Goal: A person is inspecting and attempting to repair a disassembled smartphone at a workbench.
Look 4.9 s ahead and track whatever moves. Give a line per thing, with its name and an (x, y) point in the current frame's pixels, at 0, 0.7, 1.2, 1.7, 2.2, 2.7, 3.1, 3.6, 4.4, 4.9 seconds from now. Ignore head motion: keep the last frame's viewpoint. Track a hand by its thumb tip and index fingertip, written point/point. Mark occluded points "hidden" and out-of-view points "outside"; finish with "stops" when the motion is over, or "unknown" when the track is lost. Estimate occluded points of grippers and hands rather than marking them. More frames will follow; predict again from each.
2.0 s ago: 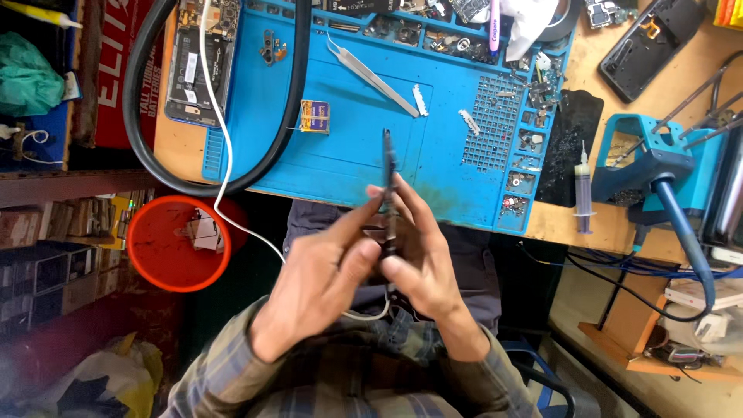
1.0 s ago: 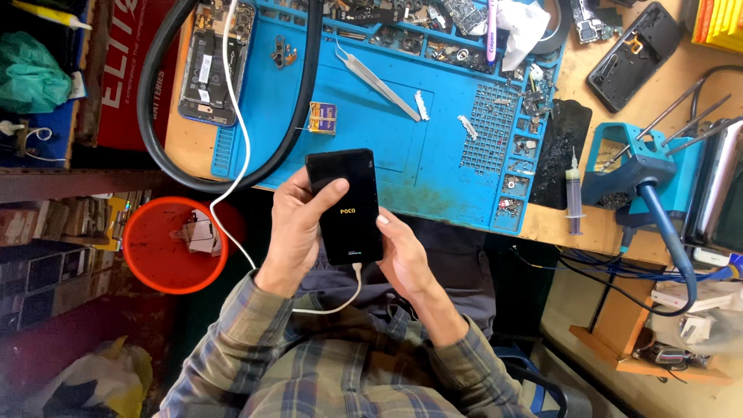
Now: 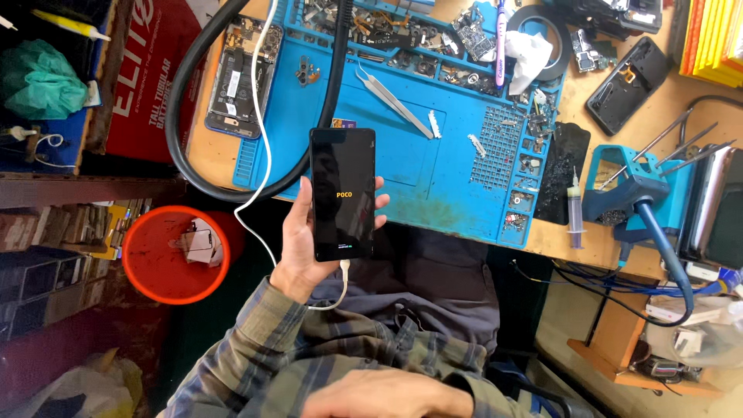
black POCO smartphone with exposed back: (342, 194) (335, 190) (328, 188) (332, 188) (333, 190) (352, 201) (375, 188) (359, 185) (355, 199) (363, 209)
left hand: (304, 179)/(364, 167) (295, 174)/(355, 160) (288, 172)/(348, 159) (287, 173)/(348, 161) (290, 174)/(356, 163) (313, 176)/(370, 177) (334, 191)/(339, 154) (348, 214)/(371, 177) (316, 185)/(379, 174) (328, 206)/(380, 194)

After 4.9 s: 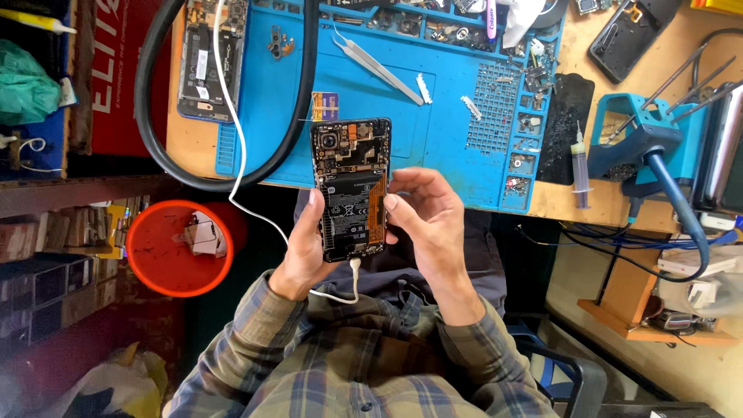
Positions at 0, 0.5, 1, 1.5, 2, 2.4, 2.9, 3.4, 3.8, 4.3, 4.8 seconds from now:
black POCO smartphone with exposed back: (352, 188) (352, 190) (354, 192) (362, 195) (365, 195) (365, 196) (366, 198) (328, 178) (346, 186) (359, 195) (363, 197)
left hand: (315, 188)/(369, 171) (314, 182)/(377, 172) (317, 192)/(381, 179) (329, 208)/(384, 199) (340, 209)/(377, 196) (337, 209)/(380, 200) (333, 212)/(386, 210) (289, 174)/(351, 155) (307, 182)/(362, 163) (321, 192)/(385, 183) (323, 197)/(387, 188)
right hand: (383, 199)/(393, 174) (387, 181)/(397, 157) (398, 175)/(404, 170) (400, 173)/(410, 171) (399, 173)/(410, 171) (400, 175)/(411, 173) (402, 175)/(415, 175) (378, 215)/(378, 166) (380, 209)/(383, 176) (396, 184)/(412, 161) (402, 182)/(405, 172)

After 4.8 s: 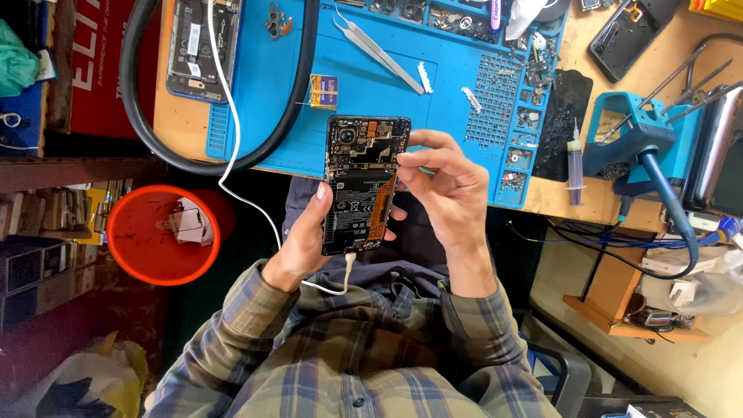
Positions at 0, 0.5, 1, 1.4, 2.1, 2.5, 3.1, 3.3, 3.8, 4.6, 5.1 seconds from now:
black POCO smartphone with exposed back: (363, 183) (368, 186) (372, 187) (373, 188) (368, 184) (371, 188) (390, 176) (390, 174) (357, 171) (338, 195) (337, 202)
left hand: (322, 181)/(387, 176) (330, 186)/(391, 185) (334, 188)/(395, 206) (338, 188)/(395, 208) (336, 185)/(391, 200) (336, 189)/(394, 198) (385, 228)/(379, 153) (403, 223)/(366, 140) (386, 202)/(339, 128) (344, 171)/(339, 163) (342, 175)/(338, 171)
right hand: (403, 170)/(406, 160) (403, 172)/(407, 164) (404, 172)/(414, 140) (404, 172)/(410, 149) (400, 168)/(405, 147) (403, 171)/(408, 151) (389, 163)/(397, 147) (383, 169)/(386, 156) (391, 178)/(378, 176) (362, 198)/(362, 185) (367, 203)/(364, 202)

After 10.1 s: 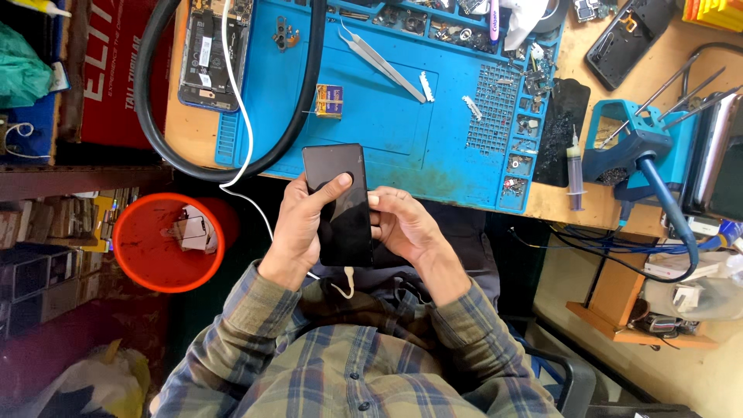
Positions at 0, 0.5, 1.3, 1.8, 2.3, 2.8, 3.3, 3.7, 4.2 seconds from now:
black POCO smartphone with exposed back: (339, 204) (338, 200) (416, 175) (370, 168) (349, 175) (373, 199) (378, 205) (379, 203) (384, 208)
left hand: (353, 174)/(343, 169) (347, 168)/(339, 168) (337, 175)/(313, 130) (358, 200)/(375, 160) (308, 168)/(371, 157) (333, 193)/(394, 186) (337, 210)/(398, 203) (337, 203)/(402, 200) (341, 215)/(402, 218)
right hand: (371, 203)/(372, 206) (374, 205)/(361, 192) (430, 198)/(440, 179) (368, 223)/(380, 194) (392, 214)/(410, 168) (404, 204)/(425, 176) (418, 198)/(429, 189) (415, 197)/(420, 188) (421, 194)/(450, 158)

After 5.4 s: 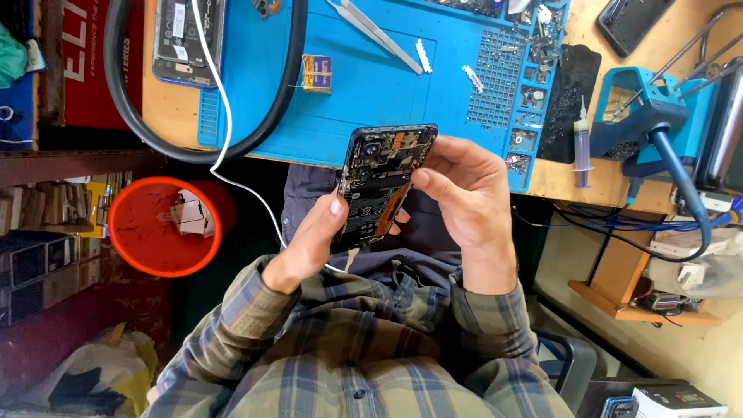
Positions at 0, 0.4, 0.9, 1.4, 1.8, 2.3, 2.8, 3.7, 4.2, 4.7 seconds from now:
black POCO smartphone with exposed back: (381, 186) (385, 187) (380, 185) (359, 169) (360, 171) (357, 170) (371, 183) (370, 180) (367, 175) (362, 169)
left hand: (345, 198)/(397, 191) (350, 199)/(409, 211) (336, 189)/(402, 208) (316, 172)/(377, 154) (318, 173)/(379, 154) (317, 174)/(378, 155) (324, 188)/(395, 182) (328, 185)/(394, 205) (325, 175)/(389, 183) (317, 170)/(386, 173)
right hand: (415, 174)/(425, 141) (415, 174)/(425, 147) (417, 176)/(418, 145) (389, 206)/(405, 116) (396, 201)/(408, 116) (390, 201)/(405, 118) (403, 180)/(400, 158) (415, 161)/(432, 147) (409, 158)/(408, 151) (396, 181)/(414, 140)

